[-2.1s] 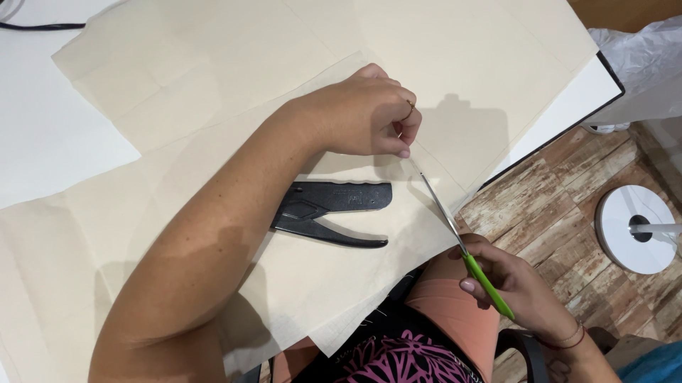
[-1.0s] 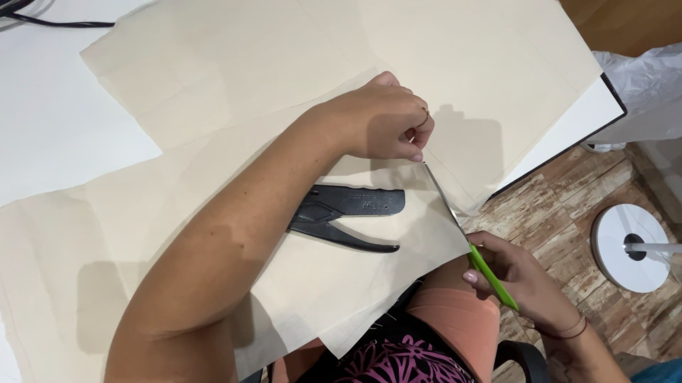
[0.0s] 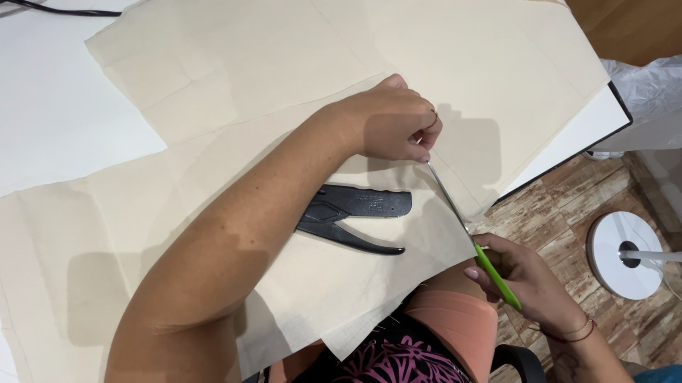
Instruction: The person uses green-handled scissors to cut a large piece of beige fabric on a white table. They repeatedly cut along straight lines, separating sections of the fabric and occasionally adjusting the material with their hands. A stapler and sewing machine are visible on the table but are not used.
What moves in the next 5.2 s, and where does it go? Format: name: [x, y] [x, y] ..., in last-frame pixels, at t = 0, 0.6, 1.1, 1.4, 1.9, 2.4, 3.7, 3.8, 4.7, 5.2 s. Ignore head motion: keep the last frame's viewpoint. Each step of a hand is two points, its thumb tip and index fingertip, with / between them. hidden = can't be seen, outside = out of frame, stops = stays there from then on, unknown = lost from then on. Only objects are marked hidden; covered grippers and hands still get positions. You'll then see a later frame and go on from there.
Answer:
green-handled scissors: [474, 243] [474, 244] [469, 252] [472, 254] [469, 247] [473, 243] [463, 237] [464, 238] [462, 228] [459, 226]
smaller beige fabric piece: [286, 257] [267, 252] [262, 253] [264, 256] [263, 249] [267, 250] [264, 253] [264, 252] [266, 256] [266, 257]
left hand: [424, 156]/[411, 154] [386, 102]/[384, 84] [398, 95]/[392, 96] [377, 121]/[408, 111] [412, 147]/[405, 138] [409, 146]/[405, 138] [408, 146]/[407, 137] [408, 146]/[406, 137] [414, 147]/[406, 141] [414, 147]/[405, 142]
right hand: [465, 274]/[459, 260] [468, 275]/[465, 260] [458, 281]/[454, 263] [459, 281]/[459, 274] [458, 275]/[460, 265] [465, 277]/[459, 253] [449, 268]/[448, 249] [450, 269]/[447, 250] [452, 264]/[456, 243] [446, 260]/[454, 241]

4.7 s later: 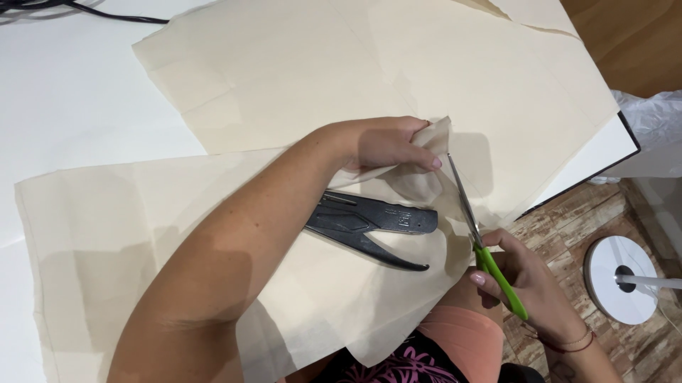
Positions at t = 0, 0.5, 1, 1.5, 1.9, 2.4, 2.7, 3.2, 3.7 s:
green-handled scissors: [480, 245] [477, 243] [475, 243] [476, 243] [474, 236] [472, 234] [472, 234] [471, 232] [471, 225]
right hand: [470, 280]/[473, 260] [464, 276]/[471, 258] [461, 275]/[472, 261] [463, 274]/[471, 258] [459, 265]/[467, 249] [456, 262]/[464, 246] [454, 262]/[463, 246] [454, 262]/[461, 247] [452, 254]/[458, 237]

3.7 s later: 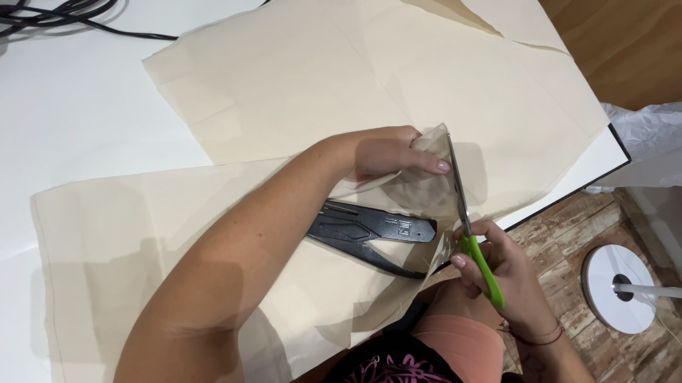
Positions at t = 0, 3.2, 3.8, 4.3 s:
green-handled scissors: [469, 232] [503, 130] stops
black stapler: [368, 232] [368, 232] [335, 240] outside
smaller beige fabric piece: [293, 269] [273, 254] [250, 268] [315, 253]
left hand: [450, 171]/[432, 178] [255, 374]/[231, 307] [318, 344]/[312, 327] [376, 292]/[375, 250]
right hand: [451, 260]/[456, 244] [503, 139]/[492, 80] [351, 254]/[312, 199] [424, 19]/outside

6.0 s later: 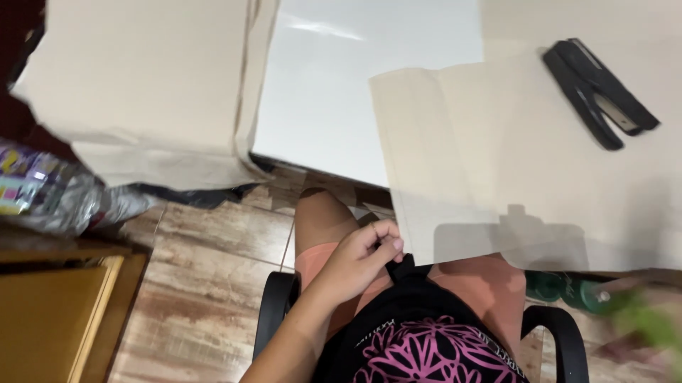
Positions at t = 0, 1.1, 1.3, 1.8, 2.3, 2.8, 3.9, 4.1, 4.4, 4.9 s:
green-handled scissors: hidden [418, 298] [422, 292] [417, 288] [418, 288] [415, 260] [412, 247] [415, 247] [411, 236] [414, 212]
smaller beige fabric piece: [549, 160] [541, 174] [540, 175] [538, 171] [537, 171] [536, 171] [536, 171] [539, 163] [540, 161] [541, 157]
left hand: [404, 241]/[403, 252] [406, 244]/[400, 254] [405, 244]/[403, 251] [403, 241]/[401, 250] [404, 243]/[400, 251] [407, 247]/[402, 259] [388, 220]/[392, 232] [392, 174]/[394, 197] [398, 178]/[391, 200] [400, 180]/[393, 200]

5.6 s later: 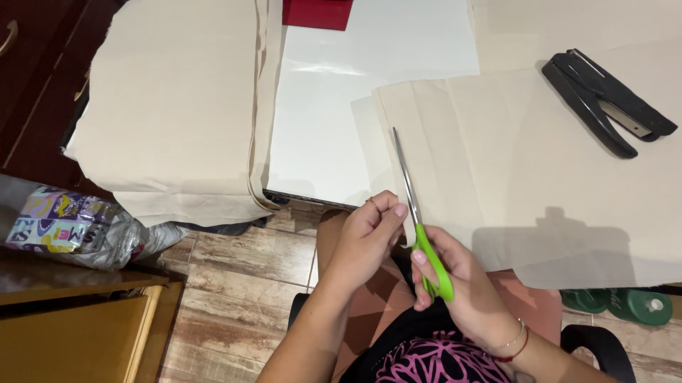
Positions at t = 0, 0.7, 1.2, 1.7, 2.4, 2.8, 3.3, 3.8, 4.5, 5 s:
green-handled scissors: [418, 223] [415, 197] [414, 197] [409, 169] [403, 169] [402, 143] [397, 138] [516, 144] [533, 146] [533, 146]
smaller beige fabric piece: [549, 172] [551, 170] [547, 174] [548, 175] [543, 173] [545, 175] [563, 169] stops
thin beige fabric strip: [408, 223] [405, 214] [400, 190] [395, 181] [392, 181] [391, 181] [388, 174] [421, 166] outside hidden
left hand: [404, 205]/[398, 228] [406, 208]/[402, 229] [389, 129]/[385, 149] [389, 132]/[390, 149] [385, 134]/[386, 150] [387, 135]/[387, 152] [383, 140]/[385, 154] [422, 146]/[427, 140] [572, 234]/[594, 203] unknown
right hand: [412, 252]/[399, 237] [410, 226]/[395, 212] [411, 226]/[397, 211] [406, 192]/[392, 184] [399, 193]/[390, 183] [398, 160]/[387, 158] [394, 164]/[390, 151] [541, 171]/[532, 142] outside outside

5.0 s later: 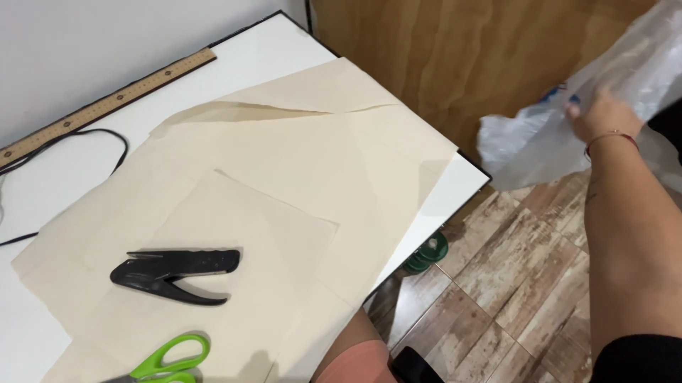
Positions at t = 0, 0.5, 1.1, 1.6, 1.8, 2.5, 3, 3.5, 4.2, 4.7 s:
green-handled scissors: [136, 376] [136, 376] [136, 376] [136, 376] [137, 378] [253, 180] [274, 236] [341, 154] [316, 85] hidden
black stapler: [176, 272] [176, 272] [187, 220] [271, 196] [271, 196] hidden hidden [287, 173] [283, 112] hidden
smaller beige fabric piece: [181, 309] [181, 309] [199, 352] [214, 326] [226, 322] outside outside stops
large beige fabric sheet: [261, 186] [261, 186] [261, 186] [261, 186] [261, 186] [261, 186] [261, 186] [271, 226] [201, 297] [159, 297]
right hand: [568, 103]/[593, 103] [383, 128]/[374, 116] [216, 236]/[186, 189] [251, 207]/[239, 191] outside/[138, 356] [260, 187]/[248, 183] [260, 243]/[251, 223] [302, 176]/[330, 127] [309, 121]/[319, 74] unknown

